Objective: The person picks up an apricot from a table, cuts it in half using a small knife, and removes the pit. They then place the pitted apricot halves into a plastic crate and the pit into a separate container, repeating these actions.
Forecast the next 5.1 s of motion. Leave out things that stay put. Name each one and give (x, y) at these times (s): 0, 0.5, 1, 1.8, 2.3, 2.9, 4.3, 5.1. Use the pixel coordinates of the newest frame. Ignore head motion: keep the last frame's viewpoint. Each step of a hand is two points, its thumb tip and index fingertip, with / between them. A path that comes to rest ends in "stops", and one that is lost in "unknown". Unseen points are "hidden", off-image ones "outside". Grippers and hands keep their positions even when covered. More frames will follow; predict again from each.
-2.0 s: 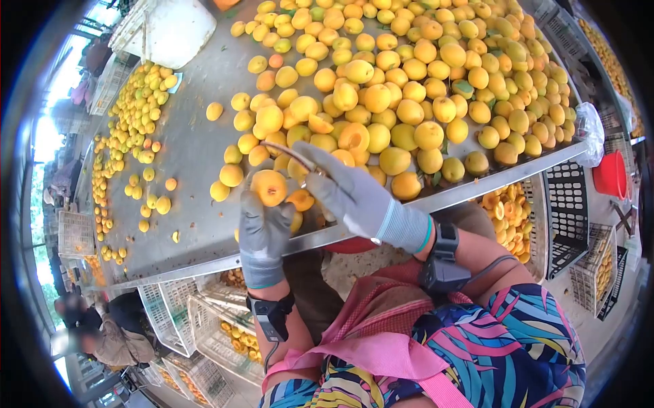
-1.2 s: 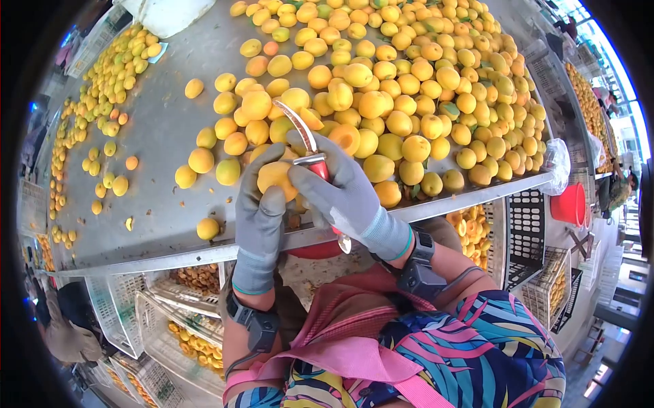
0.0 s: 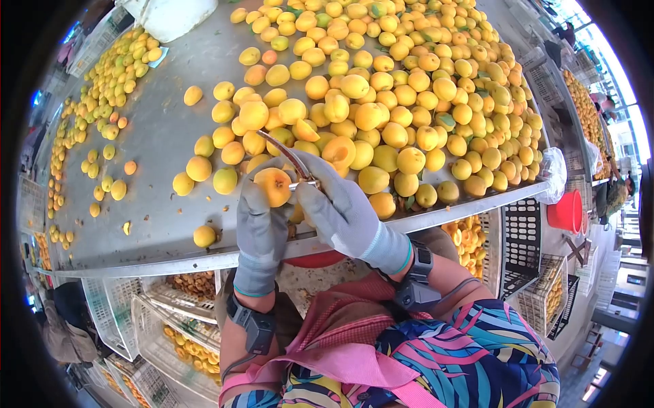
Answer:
red-handled curved pitting knife: (308, 178) (299, 184) (306, 182) (303, 185) (290, 197) (303, 194) (296, 192) (298, 191)
left hand: (246, 185)/(274, 165) (267, 189)/(275, 172) (253, 187)/(278, 168) (261, 193)/(283, 180) (289, 207)/(270, 181) (248, 184)/(278, 159) (274, 190)/(276, 164) (280, 188)/(273, 162)
right hand: (303, 194)/(298, 158) (292, 201)/(285, 166) (299, 194)/(291, 157) (287, 196)/(293, 156) (294, 183)/(270, 193) (300, 209)/(291, 161) (291, 212)/(296, 153) (294, 212)/(292, 158)

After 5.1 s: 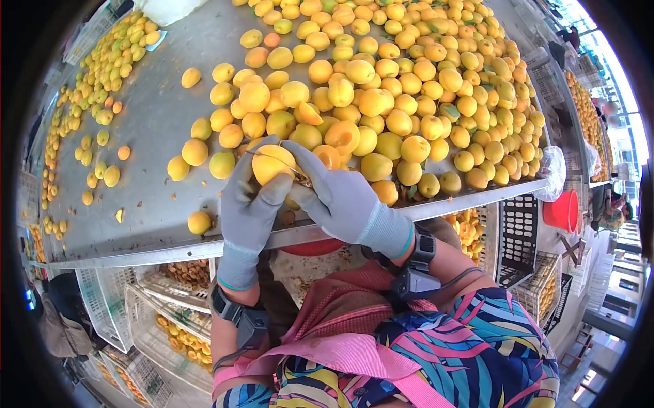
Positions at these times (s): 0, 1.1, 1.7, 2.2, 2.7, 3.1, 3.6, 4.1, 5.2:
red-handled curved pitting knife: (300, 175) (302, 177) (298, 179) (292, 182) (296, 192) (310, 179) (343, 131) (352, 145) (322, 120)
orange-yellow apricot: (273, 165) (277, 167) (270, 169) (266, 170) (263, 177) (272, 195) (256, 192) (288, 198) (286, 196)
left hand: (282, 171)/(275, 145) (272, 176)/(276, 153) (281, 181)/(260, 149) (279, 176)/(262, 148) (289, 178)/(270, 164) (299, 198)/(288, 175) (273, 195)/(260, 160) (317, 202)/(302, 174) (318, 193)/(304, 178)
right hand: (297, 197)/(295, 141) (296, 198)/(298, 143) (297, 198)/(290, 145) (293, 201)/(290, 146) (289, 210)/(284, 153) (300, 198)/(286, 155) (313, 141)/(304, 123) (296, 141)/(291, 111) (285, 120)/(276, 134)

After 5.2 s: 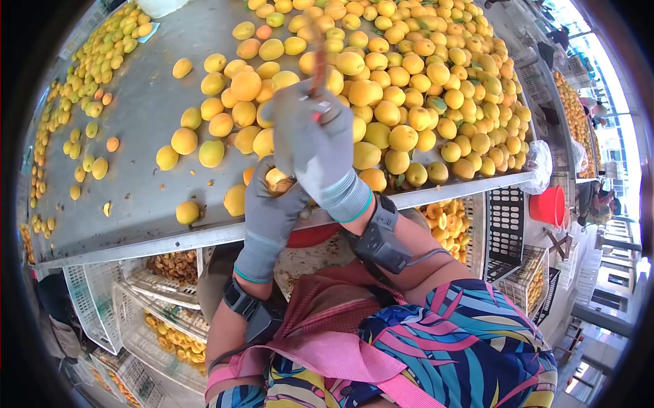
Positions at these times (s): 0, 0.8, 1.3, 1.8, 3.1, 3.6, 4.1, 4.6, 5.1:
red-handled curved pitting knife: (318, 100) (364, 102) (332, 120) (277, 175) (318, 126) (297, 153) (287, 163) (295, 154) (308, 140)
orange-yellow apricot: (278, 180) (257, 176) (257, 176) hidden hidden hidden hidden hidden hidden
greenish-yellow apricot: hidden hidden (234, 199) (235, 168) (264, 154) (269, 162) (262, 171) (266, 158) (264, 146)
left hand: (309, 178)/(295, 163) (234, 164)/(238, 143) (241, 210)/(226, 181) (187, 166)/(237, 139) (274, 156)/(267, 126) (234, 147)/(278, 142) (238, 166)/(267, 152) (262, 154)/(264, 137) (245, 147)/(254, 115)
right hand: (282, 99)/(271, 113) (380, 71)/(359, 85) (337, 93)/(309, 100) (270, 190)/(268, 138) (309, 140)/(309, 111) (285, 167)/(281, 132) (272, 177)/(272, 134) (305, 136)/(276, 175) (308, 148)/(300, 124)

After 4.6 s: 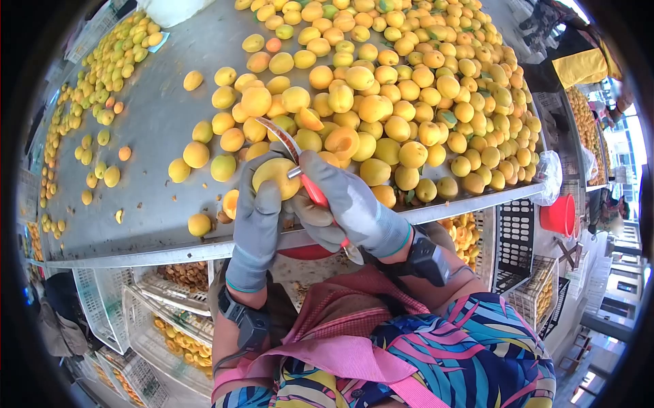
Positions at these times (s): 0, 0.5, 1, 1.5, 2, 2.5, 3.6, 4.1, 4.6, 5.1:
red-handled curved pitting knife: (305, 175) (317, 161) (314, 172) (311, 177) (307, 176) (304, 178) (299, 183) (295, 181) (291, 188) (291, 205)
greenish-yellow apricot: (276, 178) (274, 167) (285, 163) (279, 163) (280, 162) (275, 166) (268, 172) (265, 169) (261, 178) (258, 192)
left hand: (272, 176)/(275, 156) (255, 170)/(264, 134) (262, 161)/(288, 134) (274, 171)/(279, 142) (271, 173)/(285, 144) (278, 179)/(280, 148) (277, 184)/(266, 147) (270, 183)/(256, 150) (282, 186)/(256, 151) (280, 196)/(265, 174)
right hand: (313, 159)/(286, 195) (317, 171)/(309, 143) (308, 181)/(309, 150) (304, 194)/(313, 145) (300, 196)/(309, 136) (296, 198)/(302, 139) (292, 202)/(290, 148) (285, 202)/(284, 142) (286, 208)/(282, 150) (288, 221)/(276, 162)

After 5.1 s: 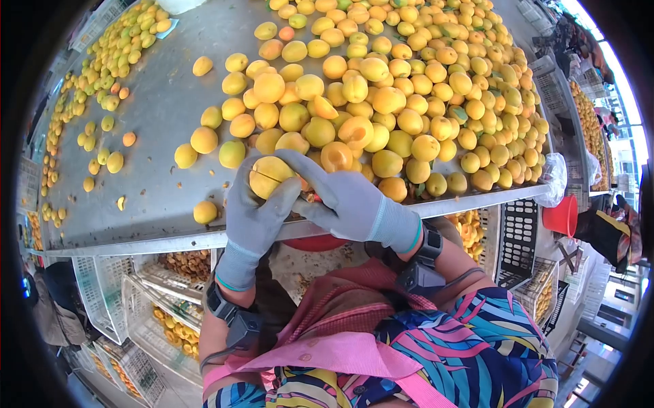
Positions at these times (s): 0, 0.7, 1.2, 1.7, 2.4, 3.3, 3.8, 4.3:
red-handled curved pitting knife: (305, 193) (299, 192) (297, 201) (307, 205) (312, 195) (305, 176) (309, 171) (347, 133)
greenish-yellow apricot: (271, 177) (266, 178) (266, 186) (275, 195) (278, 193) (276, 172) (274, 164) (240, 163)
left hand: (294, 182)/(279, 159) (287, 180)/(271, 160) (291, 191)/(278, 172) (298, 201)/(284, 181) (294, 205)/(280, 182) (287, 194)/(285, 168) (285, 161)/(282, 160) (261, 168)/(243, 139)
right hand: (301, 209)/(291, 147) (294, 207)/(282, 152) (292, 214)/(281, 155) (300, 229)/(285, 165) (306, 211)/(288, 161) (298, 193)/(292, 157) (297, 181)/(298, 154) (329, 145)/(324, 132)

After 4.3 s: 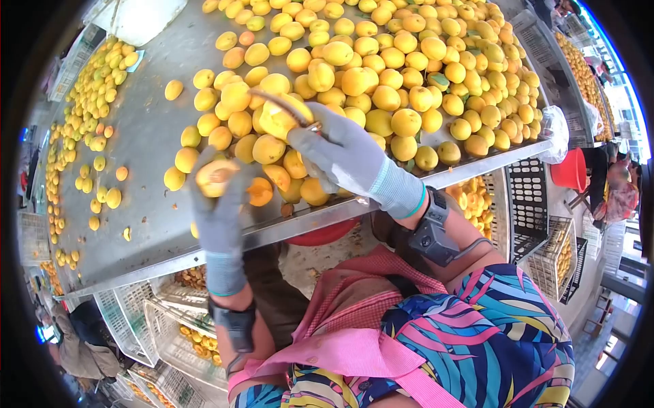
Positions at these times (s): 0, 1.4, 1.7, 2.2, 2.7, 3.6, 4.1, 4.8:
red-handled curved pitting knife: (310, 125) (317, 105) (318, 85) (332, 69) (350, 73) (363, 74) (279, 149) (271, 159)
greenish-yellow apricot: (217, 177) (291, 184) (291, 180) (294, 170) (311, 174) (292, 172) (248, 168) (245, 176)
left hand: (237, 178)/(215, 154) (320, 180)/(296, 161) (319, 176)/(300, 159) (319, 164)/(301, 149) (305, 155)/(320, 153) (275, 152)/(307, 156) (253, 172)/(246, 145) (235, 171)/(233, 157)
right hand: (290, 143)/(289, 130) (275, 117)/(272, 106) (278, 90)/(279, 117) (300, 71)/(301, 98) (327, 63)/(314, 99) (336, 60)/(311, 83) (265, 170)/(259, 154) (258, 184)/(256, 158)

